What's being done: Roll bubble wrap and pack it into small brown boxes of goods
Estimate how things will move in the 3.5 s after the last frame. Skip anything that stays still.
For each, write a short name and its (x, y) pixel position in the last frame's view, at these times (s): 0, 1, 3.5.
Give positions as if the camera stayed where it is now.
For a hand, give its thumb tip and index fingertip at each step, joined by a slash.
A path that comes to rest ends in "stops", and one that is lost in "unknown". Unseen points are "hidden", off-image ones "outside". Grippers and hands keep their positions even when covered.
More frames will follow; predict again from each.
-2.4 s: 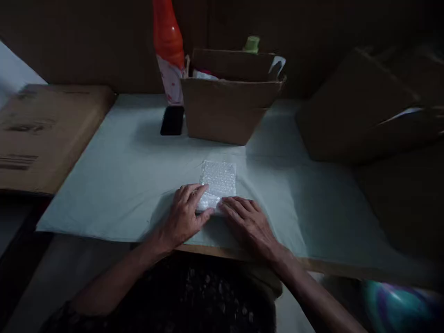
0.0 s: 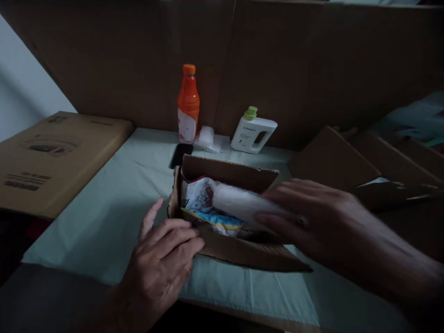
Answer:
small brown cardboard box of goods: (229, 215) (226, 209) (424, 267)
clear bubble wrap sheet: (243, 205) (214, 209) hidden
left hand: (187, 247)/(207, 245) (175, 229)/(155, 199) outside

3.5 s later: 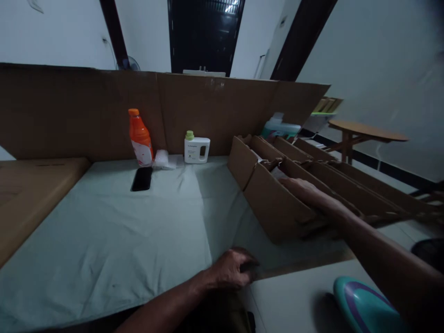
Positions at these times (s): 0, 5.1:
small brown cardboard box of goods: (284, 202) (298, 206)
left hand: (252, 279)/(263, 272) (280, 143)/(285, 138)

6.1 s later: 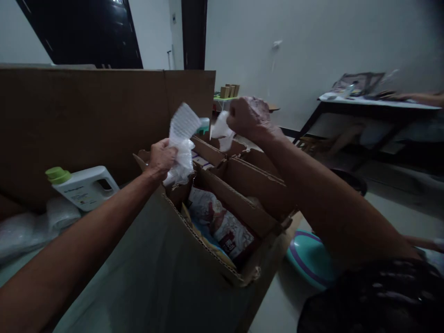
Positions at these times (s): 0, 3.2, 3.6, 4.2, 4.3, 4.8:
bunch of bubble wrap pieces: (181, 148) (149, 182) outside hidden hidden outside
clear bubble wrap sheet: hidden hidden (83, 209) outside outside outside
left hand: (186, 147)/(186, 144) (140, 175)/(140, 161) outside unknown

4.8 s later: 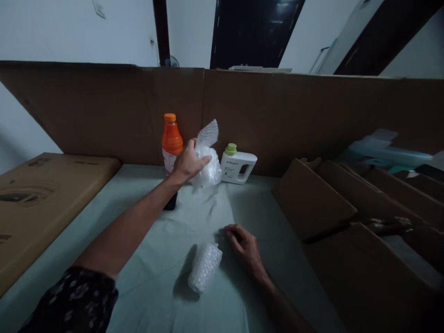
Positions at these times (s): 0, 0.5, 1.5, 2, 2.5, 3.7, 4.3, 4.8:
small brown cardboard box of goods: (375, 277) (375, 277) (375, 277) (375, 277) hidden (217, 207) (214, 191) (209, 192)
bunch of bubble wrap pieces: (207, 162) (210, 168) (199, 157) stops
clear bubble wrap sheet: (205, 267) (205, 267) (219, 291) (207, 327) (200, 311) stops
left hand: (207, 159)/(197, 142) (205, 177)/(205, 165) (196, 303)/(224, 291) outside outside/(187, 293) (180, 231)/(179, 211) (180, 217)/(180, 204) (176, 240)/(174, 221)
right hand: (228, 231)/(225, 231) (231, 230)/(226, 232) (250, 267)/(238, 245) unknown

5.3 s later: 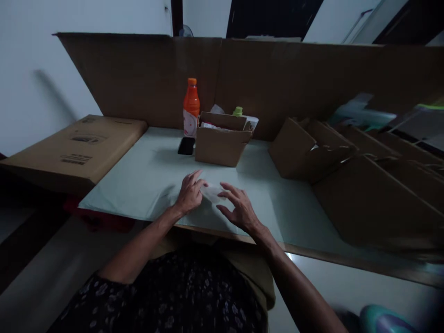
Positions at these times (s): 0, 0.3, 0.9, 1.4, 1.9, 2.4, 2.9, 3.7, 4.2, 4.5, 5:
clear bubble wrap sheet: (213, 193) (203, 200) (207, 195) (213, 192) (213, 186) (217, 190) (216, 198) (219, 190) (218, 194) (217, 192) (216, 197)
left hand: (197, 196)/(206, 190) (186, 205)/(192, 201) (193, 208)/(199, 207) (188, 198)/(195, 200) (205, 192)/(209, 178) (201, 201)/(203, 189) (197, 184)/(204, 184) (215, 213)/(223, 210) (209, 206)/(212, 194) (208, 204)/(210, 189) (206, 205)/(211, 199)
right hand: (219, 206)/(217, 201) (225, 213)/(220, 213) (224, 199)/(223, 189) (236, 180)/(233, 179) (214, 190)/(210, 180) (242, 187)/(243, 180) (239, 216)/(239, 199) (230, 219)/(226, 213) (231, 208)/(232, 196) (229, 217)/(225, 206) (230, 207)/(225, 202)

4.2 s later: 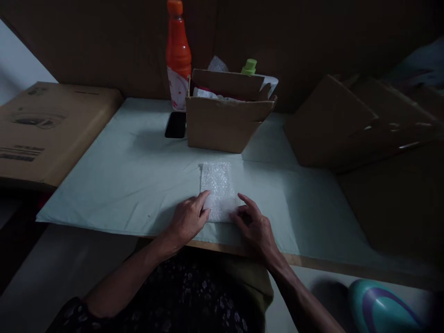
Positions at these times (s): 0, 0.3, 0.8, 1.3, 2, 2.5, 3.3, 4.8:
small brown cardboard box of goods: (225, 113) (225, 113) (225, 113) (225, 113) (225, 113) (225, 113) (230, 110) (196, 145)
clear bubble wrap sheet: (218, 192) (217, 191) (215, 200) (213, 204) (207, 203) (237, 203) (212, 107) (186, 149)
left hand: (206, 209)/(210, 193) (204, 208)/(207, 188) (201, 212)/(208, 202) (201, 215)/(209, 201) (205, 209)/(196, 185) (218, 171)/(222, 140) (200, 124)/(209, 120) (157, 179)/(136, 151)
right hand: (234, 213)/(236, 195) (232, 225)/(227, 212) (234, 215)/(228, 208) (225, 219)/(219, 212) (219, 212)/(215, 204) (237, 193)/(238, 196) (221, 106)/(215, 110) (217, 154)/(220, 145)

